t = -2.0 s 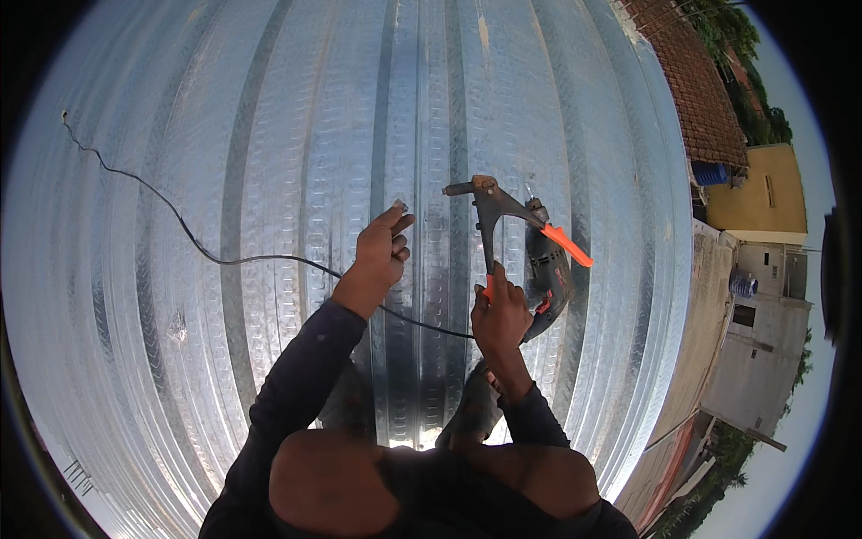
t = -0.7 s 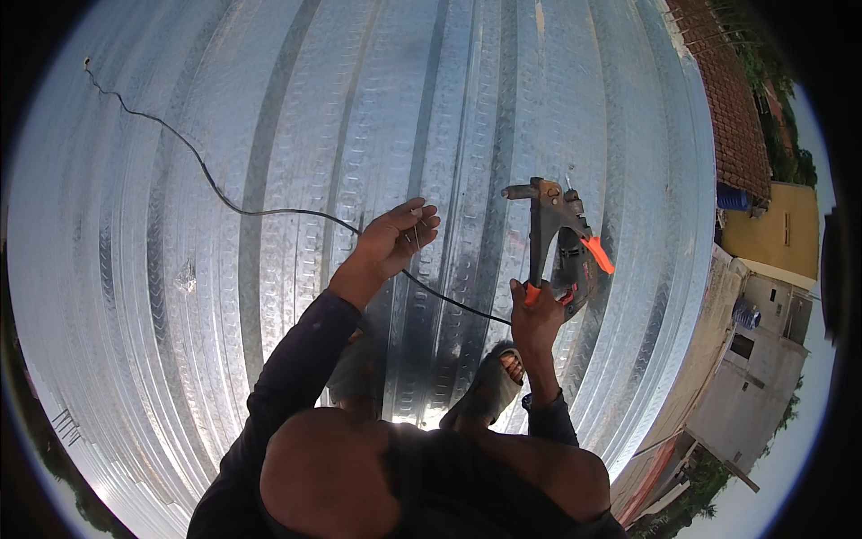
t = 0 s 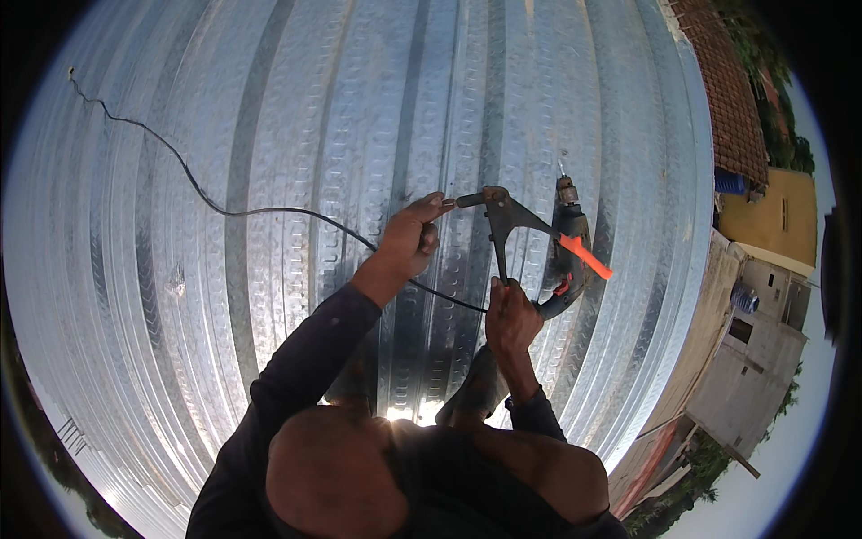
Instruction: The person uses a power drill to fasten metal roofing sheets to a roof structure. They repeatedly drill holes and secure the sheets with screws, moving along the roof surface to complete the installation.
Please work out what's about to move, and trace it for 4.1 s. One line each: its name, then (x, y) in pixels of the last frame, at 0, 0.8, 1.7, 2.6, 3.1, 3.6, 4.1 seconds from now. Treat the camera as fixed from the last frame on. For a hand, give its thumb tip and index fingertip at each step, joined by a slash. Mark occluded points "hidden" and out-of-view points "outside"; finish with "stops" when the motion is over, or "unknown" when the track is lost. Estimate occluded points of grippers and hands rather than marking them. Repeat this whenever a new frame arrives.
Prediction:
hand riveter with orange handles: (506, 220) (475, 231) (497, 220) (482, 216) (466, 223) stops
left hand: (435, 203)/(441, 196) (439, 201)/(454, 203) (465, 192)/(476, 192) (467, 249)/(478, 278) (446, 287)/(459, 308) stops
right hand: (495, 283)/(503, 292) (459, 305)/(475, 284) (531, 245)/(524, 248) (500, 241)/(505, 242) (435, 249)/(467, 234) (443, 243)/(463, 243) (436, 245)/(462, 249)

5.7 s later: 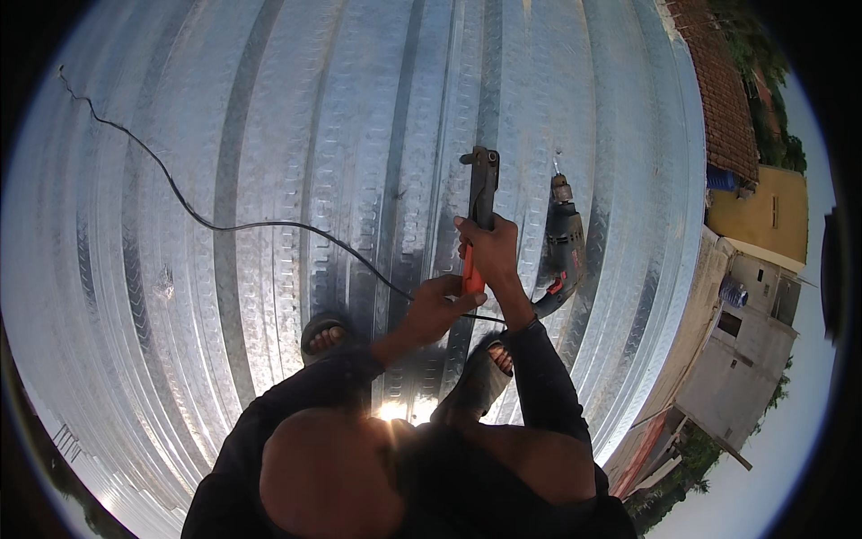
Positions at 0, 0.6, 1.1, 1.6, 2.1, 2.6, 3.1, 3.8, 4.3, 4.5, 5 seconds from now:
hand riveter with orange handles: (482, 197) (433, 91) (435, 90) (435, 90) (435, 90) (435, 90) (435, 90) hidden hidden hidden hidden
dark corded power drill: (564, 240) (564, 240) (569, 245) (594, 244) (684, 304) (617, 478) (558, 427) (486, 485) (467, 476) (457, 482) (447, 482)
black power cord: (263, 224) (263, 224) (263, 224) (263, 224) (326, 270) (255, 323) (234, 450) (276, 519) stops
left hand: (480, 287)/(474, 282) (396, 129)/(375, 126) (402, 201)/(398, 195) (426, 241)/(420, 240) (407, 339)/(419, 339) (243, 373)/(240, 368) (245, 463)/(258, 476) (332, 418)/(344, 417) (352, 426)/(360, 424) (347, 412)/(356, 411) (369, 411)/(378, 410)
right hand: (463, 218)/(467, 225) (594, 283)/(606, 290) (571, 284)/(555, 275) (600, 278)/(583, 271) (680, 374)/(669, 340) (598, 501)/(600, 472) (552, 464)/(561, 444) (496, 508)/(504, 499) (474, 502)/(487, 491) (468, 507)/(485, 491) (456, 513)/(481, 478)

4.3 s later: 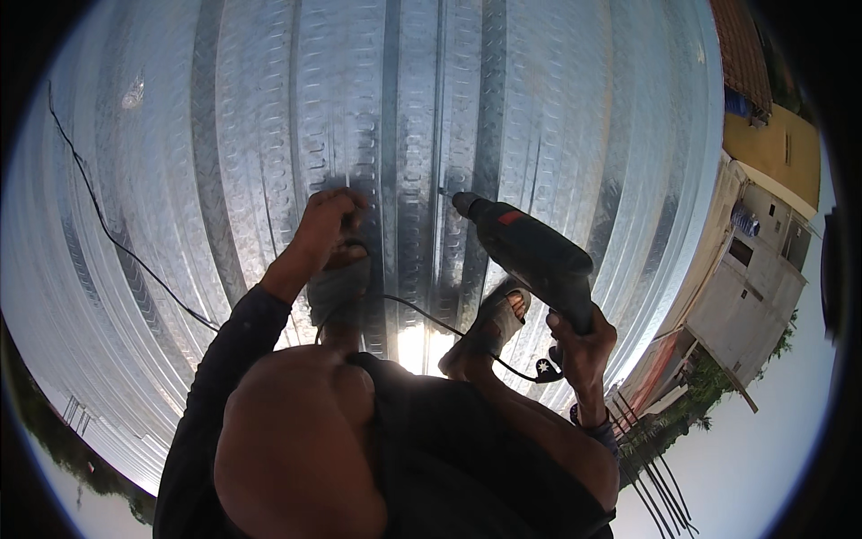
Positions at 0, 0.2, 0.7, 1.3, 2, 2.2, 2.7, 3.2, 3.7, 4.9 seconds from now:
dark corded power drill: (535, 256) (524, 260) (509, 254) (530, 256) (622, 198) (591, 183) stops
handful of silver rivets: hidden hidden hidden hidden (394, 173) (400, 170) (413, 182) (434, 202) (414, 204) hidden
left hand: (347, 206)/(360, 206) (340, 190)/(353, 190) (372, 177)/(385, 179) (379, 175)/(394, 175) (398, 154)/(410, 141) (401, 147)/(414, 137) (414, 173)/(430, 155) (438, 195)/(449, 178) (421, 182)/(429, 177) (358, 15)/(361, 4)
right hand: (548, 317)/(561, 302) (541, 324)/(563, 291) (527, 332)/(554, 263) (540, 333)/(559, 278) (627, 254)/(614, 224) (599, 241)/(587, 214) (583, 235)/(569, 220) (451, 215)/(458, 202) (453, 219)/(457, 218) (499, 11)/(507, 6)

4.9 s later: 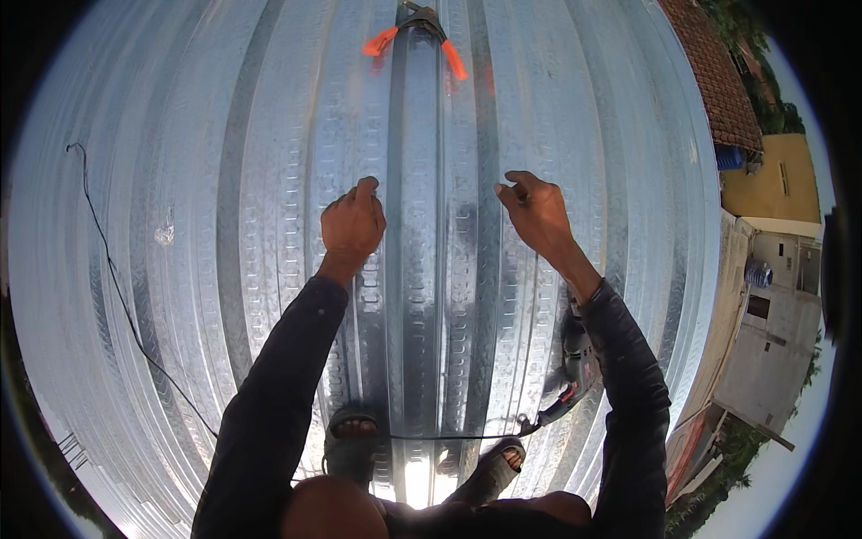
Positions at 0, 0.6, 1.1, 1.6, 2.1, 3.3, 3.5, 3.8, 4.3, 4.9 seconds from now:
hand riveter with orange handles: (422, 27) (426, 8) (509, 382) (485, 430) (473, 410) (460, 402) (465, 404) stops
left hand: (372, 200)/(374, 187) (384, 201)/(383, 187) (474, 373)/(486, 402) (468, 436)/(461, 436) (450, 371)/(449, 366) (453, 437)/(446, 443) (458, 452)/(452, 455) (453, 476)/(452, 470) (443, 485)/(450, 472) (448, 475)/(442, 469)
right hand: (498, 198)/(507, 185) (496, 50)/(506, 48) (552, 450)/(549, 448) (505, 443)/(495, 439) (491, 422)/(485, 424) (457, 414)/(465, 416) (456, 414)/(463, 416) (448, 413)/(463, 412) (437, 413)/(457, 411) (449, 417)/(463, 422)

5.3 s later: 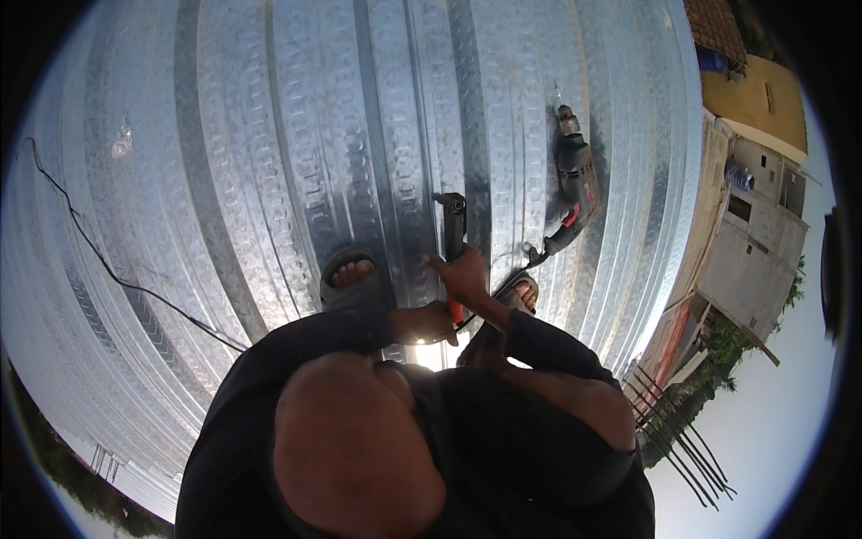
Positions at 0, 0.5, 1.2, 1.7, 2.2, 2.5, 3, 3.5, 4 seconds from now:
hand riveter with orange handles: (455, 233) (458, 232) (473, 209) (416, 54) (407, 62) stops
dark corded power drill: (575, 172) (575, 172) (575, 172) (573, 180) (579, 178) (603, 246) (531, 451) (459, 484) (452, 460)
black power cord: (143, 288) (143, 288) (143, 288) (143, 288) (143, 288) (277, 352) (288, 362) (261, 312) (259, 308)
left hand: (458, 342)/(457, 329) (463, 333)/(452, 327) (480, 321)/(468, 318) (418, 154)/(411, 174) (376, 149)/(373, 162) (384, 279)/(390, 279) (517, 395)/(505, 412) (481, 464)/(445, 436) (466, 439)/(439, 439)
right hand: (427, 258)/(449, 269) (444, 254)/(466, 257) (459, 234)/(455, 226) (587, 225)/(571, 228) (582, 202)/(561, 196) (598, 277)/(581, 267) (513, 476)/(499, 472) (451, 498)/(435, 498) (436, 474)/(441, 478)

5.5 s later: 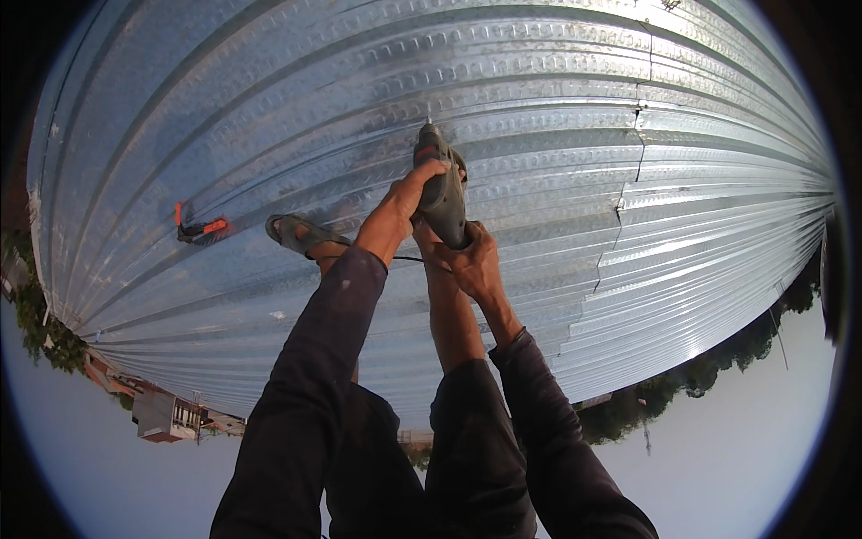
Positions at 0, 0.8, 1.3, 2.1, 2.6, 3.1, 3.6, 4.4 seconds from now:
dark corded power drill: (440, 189) (447, 183) (441, 182) (441, 178) (440, 179) (407, 215) (115, 337) (28, 242)
black power cord: (404, 257) (414, 261) (404, 262) (405, 257) (314, 260) (360, 222) (289, 255) (235, 285)
handful of silver rivets: hidden hidden hidden hidden hidden hidden (127, 305) (73, 245)
left hand: (444, 166)/(457, 172) (441, 159)/(454, 171) (435, 155)/(453, 166) (434, 150)/(454, 160) (418, 156)/(450, 170) (369, 235)/(378, 223) (114, 297)/(114, 285) (70, 239)/(69, 232)
right hand: (435, 247)/(460, 223) (434, 222)/(470, 229) (455, 228)/(467, 223) (454, 221)/(470, 217) (475, 205)/(476, 194) (423, 273)/(456, 252) (151, 396)/(165, 396) (33, 306)/(47, 295)

